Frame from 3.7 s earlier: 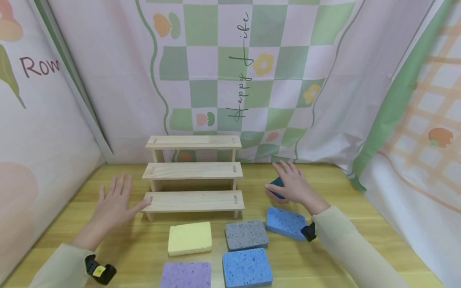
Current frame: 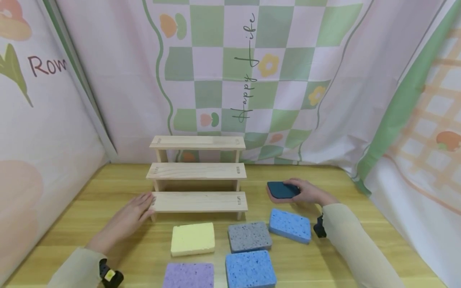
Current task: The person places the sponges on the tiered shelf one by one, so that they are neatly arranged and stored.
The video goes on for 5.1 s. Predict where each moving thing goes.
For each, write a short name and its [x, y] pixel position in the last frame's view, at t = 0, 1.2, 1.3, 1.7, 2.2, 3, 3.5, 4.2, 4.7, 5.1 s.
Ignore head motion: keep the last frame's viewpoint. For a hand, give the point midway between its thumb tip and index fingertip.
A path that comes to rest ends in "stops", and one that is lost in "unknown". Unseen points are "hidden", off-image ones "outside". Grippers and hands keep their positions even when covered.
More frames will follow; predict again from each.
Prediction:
pink sponge with dark teal scouring pad: [283, 192] [283, 187] [283, 185] [282, 174] [278, 159] [251, 141] [232, 140] [206, 137] [191, 140] [187, 142]
right hand: [296, 191] [296, 185] [296, 184] [295, 174] [292, 159] [264, 142] [245, 140] [219, 136] [205, 140] [202, 142]

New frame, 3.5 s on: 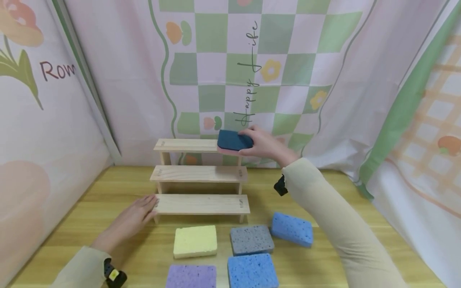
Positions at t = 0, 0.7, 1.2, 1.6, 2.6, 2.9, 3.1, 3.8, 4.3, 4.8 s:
pink sponge with dark teal scouring pad: [235, 143] [209, 140] [195, 143] [190, 145] [184, 141] stops
right hand: [247, 143] [222, 140] [208, 144] [205, 145] [199, 143] [199, 142] [200, 143] [202, 143] [214, 146] [235, 157]

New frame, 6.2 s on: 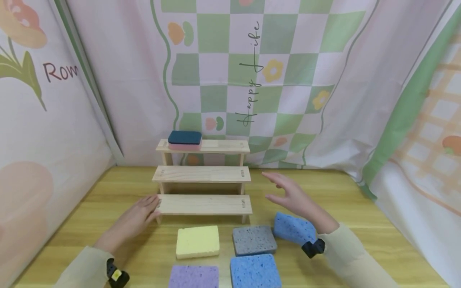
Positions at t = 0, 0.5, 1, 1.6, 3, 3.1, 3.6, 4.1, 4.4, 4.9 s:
blue speckled sponge: [295, 229] [295, 229] [295, 229] [294, 230] [293, 230] [293, 230] [292, 226] [289, 211] [285, 201] [277, 191]
right hand: [274, 184] [283, 198] [291, 215] [298, 228] [304, 232] [305, 231] [304, 227] [302, 213] [298, 202] [289, 192]

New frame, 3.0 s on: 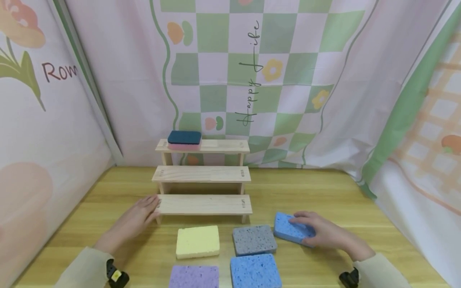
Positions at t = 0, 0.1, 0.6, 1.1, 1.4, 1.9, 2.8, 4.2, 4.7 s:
blue speckled sponge: [294, 230] [294, 229] [293, 225] [291, 210] [288, 200] [278, 190] [258, 167] [233, 151] [227, 147]
right hand: [305, 232] [305, 231] [304, 226] [302, 212] [298, 202] [289, 192] [270, 170] [244, 154] [239, 149]

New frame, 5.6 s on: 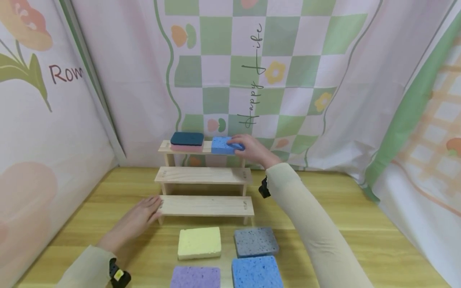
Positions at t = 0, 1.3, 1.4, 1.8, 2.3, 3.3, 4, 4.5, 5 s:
right hand: [240, 147] [238, 146] [238, 146] [242, 143] [246, 149] [236, 189] [222, 222] [218, 240] [220, 246]

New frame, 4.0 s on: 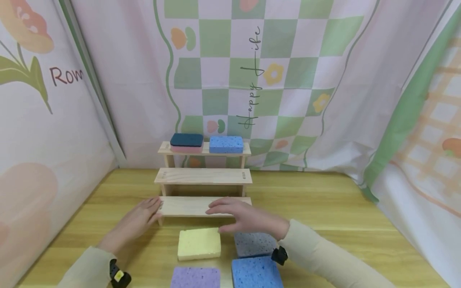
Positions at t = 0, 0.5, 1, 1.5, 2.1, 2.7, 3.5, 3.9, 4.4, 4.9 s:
yellow sponge: [200, 244] [200, 244] [200, 244] [200, 244] [199, 244] [202, 243] [202, 230] [201, 222] [197, 207] [188, 195]
right hand: [222, 222] [218, 240] [219, 247] [221, 250] [220, 251] [223, 249] [226, 233] [225, 226] [222, 211] [212, 199]

